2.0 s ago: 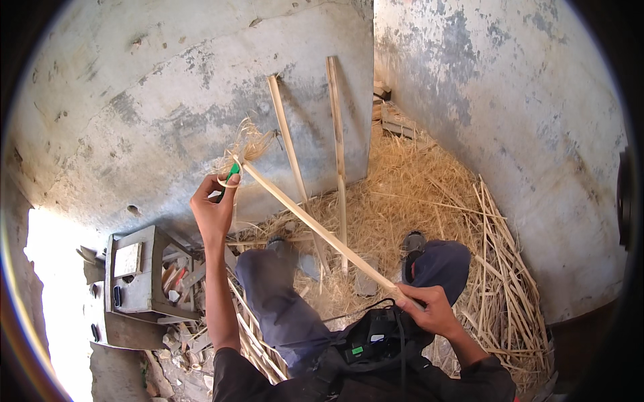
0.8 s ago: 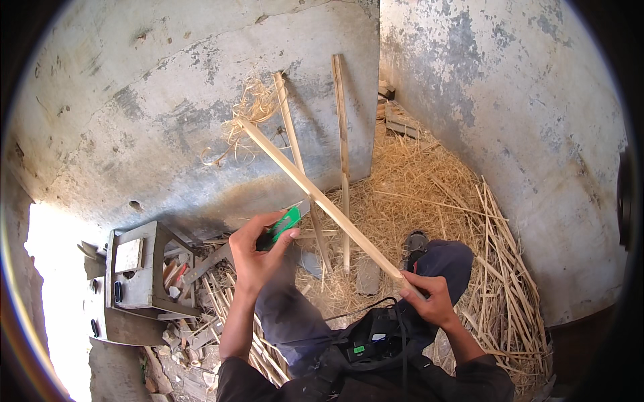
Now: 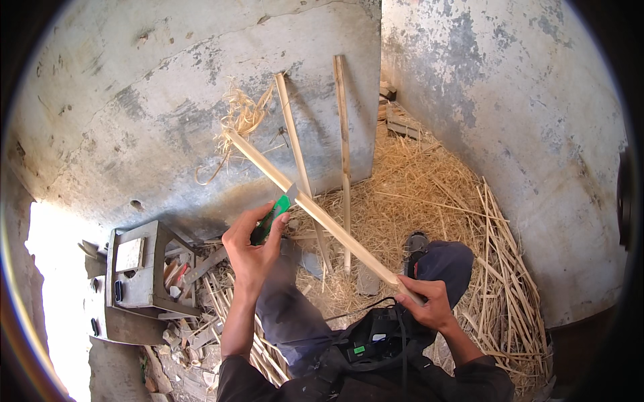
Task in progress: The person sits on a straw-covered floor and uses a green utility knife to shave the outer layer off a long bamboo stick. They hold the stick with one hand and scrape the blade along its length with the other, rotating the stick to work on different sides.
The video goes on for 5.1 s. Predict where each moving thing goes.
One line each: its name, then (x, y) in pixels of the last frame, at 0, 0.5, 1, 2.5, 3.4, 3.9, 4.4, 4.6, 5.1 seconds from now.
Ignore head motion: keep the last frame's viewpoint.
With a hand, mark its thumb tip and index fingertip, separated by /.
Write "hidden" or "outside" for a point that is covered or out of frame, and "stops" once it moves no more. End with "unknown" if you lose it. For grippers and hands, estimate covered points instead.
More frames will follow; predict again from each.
bamboo stick with frayed tip: (320, 215) (318, 215) (318, 231) (322, 231) (321, 231) (328, 198) (321, 189) stops
green utility knife: (274, 214) (265, 209) (233, 190) (227, 180) (225, 181) (302, 234) (330, 246) (328, 246) (325, 243)
left hand: (281, 215)/(270, 205) (272, 211)/(260, 200) (239, 190)/(230, 185) (231, 176)/(222, 170) (219, 169)/(235, 176) (307, 240)/(300, 226) (336, 253)/(326, 237) (335, 253)/(325, 236) (330, 251)/(320, 233)
right hand: (397, 298)/(398, 276) (397, 299)/(399, 277) (395, 306)/(396, 285) (395, 310)/(398, 288) (398, 309)/(397, 289) (395, 292)/(398, 265) (390, 286)/(393, 259) stops

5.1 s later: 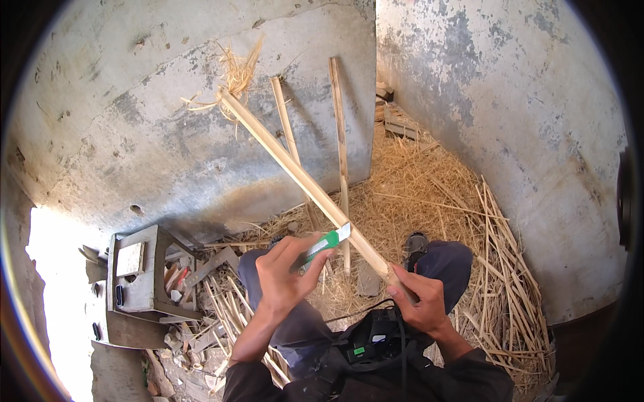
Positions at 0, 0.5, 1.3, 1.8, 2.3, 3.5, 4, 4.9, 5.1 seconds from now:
bamboo stick with frayed tip: (315, 191) (315, 212) (315, 204) (310, 221) (314, 218) (316, 212) (317, 221) (326, 224) (327, 223)
green utility knife: (322, 245) (267, 212) (303, 229) (258, 205) (271, 214) (314, 246) (324, 242) (331, 256) (331, 256)
left hand: (327, 253)/(317, 236) (275, 214)/(263, 206) (298, 232)/(287, 217) (264, 207)/(254, 200) (278, 215)/(266, 207) (328, 252)/(324, 241) (329, 251)/(330, 242) (336, 259)/(333, 249) (337, 258)/(332, 248)
right hand: (389, 290)/(392, 264) (389, 301)/(390, 277) (387, 298)/(389, 275) (388, 307)/(388, 287) (389, 303)/(386, 284) (377, 268)/(356, 271) (363, 271)/(354, 261) (349, 258)/(344, 247) (349, 257)/(345, 246)

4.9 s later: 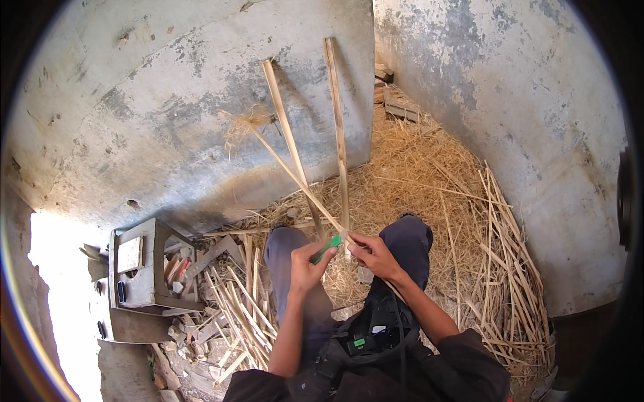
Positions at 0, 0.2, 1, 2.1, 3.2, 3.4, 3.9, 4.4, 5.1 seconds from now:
bamboo stick with frayed tip: (324, 212) (324, 212) (330, 214) (334, 216) (342, 233) (344, 241) (344, 245) (347, 243) (334, 212)
green utility knife: (329, 246) (329, 246) (317, 227) (310, 221) (290, 204) (278, 199) (258, 188) (257, 192) (308, 213)
left hand: (334, 249)/(331, 239) (335, 247)/(331, 238) (319, 231)/(314, 222) (314, 225)/(310, 217) (289, 204)/(285, 200) (281, 198)/(273, 196) (262, 185)/(254, 185) (252, 186)/(266, 189) (312, 218)/(310, 209)
right hand: (348, 248)/(343, 236) (348, 247)/(343, 235) (356, 252)/(351, 240) (360, 252)/(357, 240) (371, 272)/(368, 260) (377, 281)/(373, 267) (378, 282)/(373, 271) (378, 279)/(368, 270) (358, 246)/(354, 236)

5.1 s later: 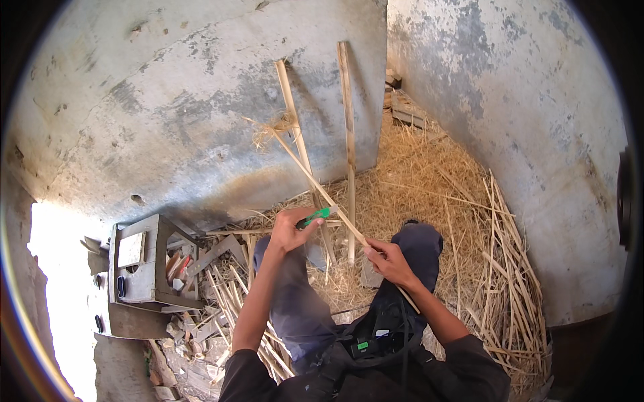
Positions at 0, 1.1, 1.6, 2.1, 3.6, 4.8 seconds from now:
green utility knife: (316, 216) (333, 233) (333, 231) (333, 230) (332, 235) (324, 242)
left hand: (320, 221)/(318, 212) (336, 237)/(334, 225) (336, 236)/(334, 223) (335, 234)/(332, 223) (334, 241)/(330, 230) (327, 247)/(322, 234)
right hand: (365, 250)/(360, 241) (357, 245)/(350, 237) (359, 243)/(351, 236) (358, 242)/(350, 237) (366, 257)/(361, 244) (374, 273)/(369, 255)

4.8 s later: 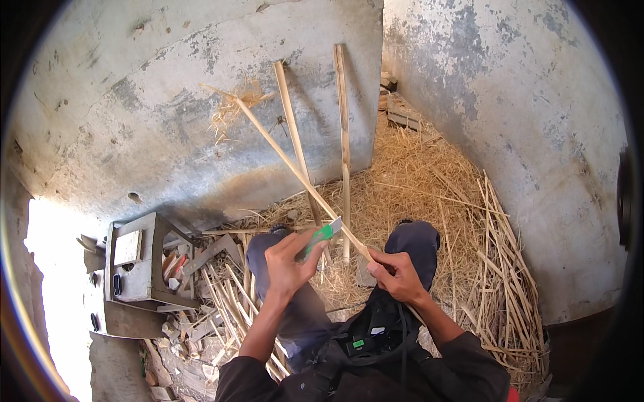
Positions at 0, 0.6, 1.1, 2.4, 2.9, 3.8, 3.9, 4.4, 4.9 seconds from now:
bamboo stick with frayed tip: (326, 207) (329, 214) (325, 205) (322, 230) (321, 235) (320, 196) (321, 195) (322, 194) (321, 208)
green utility knife: (320, 236) (306, 225) (320, 232) (246, 182) (220, 165) (331, 247) (336, 251) (336, 252) (307, 223)
left hand: (323, 241)/(318, 228) (310, 232)/(301, 220) (322, 239)/(317, 224) (250, 183)/(240, 178) (223, 165)/(215, 164) (333, 256)/(329, 239) (338, 260)/(334, 244) (338, 259)/(334, 242) (309, 230)/(299, 216)
right hand: (369, 267)/(364, 250) (373, 275)/(367, 258) (372, 273)/(367, 254) (378, 293)/(370, 277) (376, 296)/(369, 280) (368, 279)/(371, 249) (368, 279)/(371, 249) (369, 279)/(373, 248) (369, 284)/(371, 257)

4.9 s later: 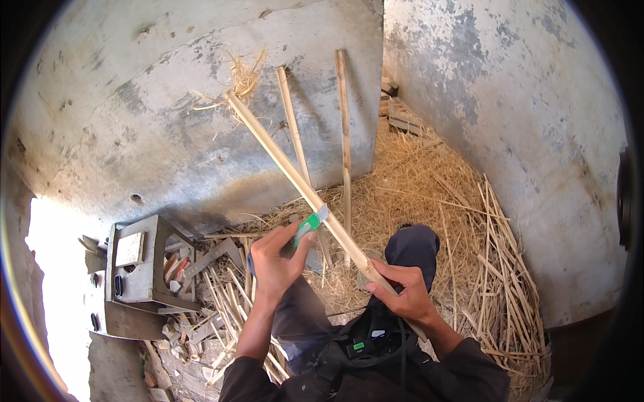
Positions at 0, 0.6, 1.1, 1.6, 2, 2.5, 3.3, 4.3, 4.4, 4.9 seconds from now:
bamboo stick with frayed tip: (322, 211) (323, 211) (323, 206) (325, 205) (321, 218) (317, 196) (258, 153) (316, 128) (330, 129) (419, 153)
green utility knife: (308, 226) (297, 218) (314, 229) (309, 223) (275, 199) (295, 235) (315, 230) (437, 220) (430, 213) (419, 209)
left hand: (309, 233)/(300, 220) (301, 227)/(293, 216) (314, 239)/(305, 224) (308, 225)/(300, 213) (278, 203)/(270, 198) (320, 242)/(311, 245) (330, 225)/(320, 232) (338, 227)/(324, 203) (338, 231)/(327, 204) (344, 243)/(347, 230)
right hand: (368, 286)/(371, 259) (370, 289)/(373, 260) (370, 286)/(373, 257) (371, 285)/(373, 256) (371, 294)/(373, 266) (366, 278)/(370, 248) (354, 252)/(354, 225) (429, 230)/(431, 204) (415, 222)/(415, 200) (378, 205)/(376, 191)

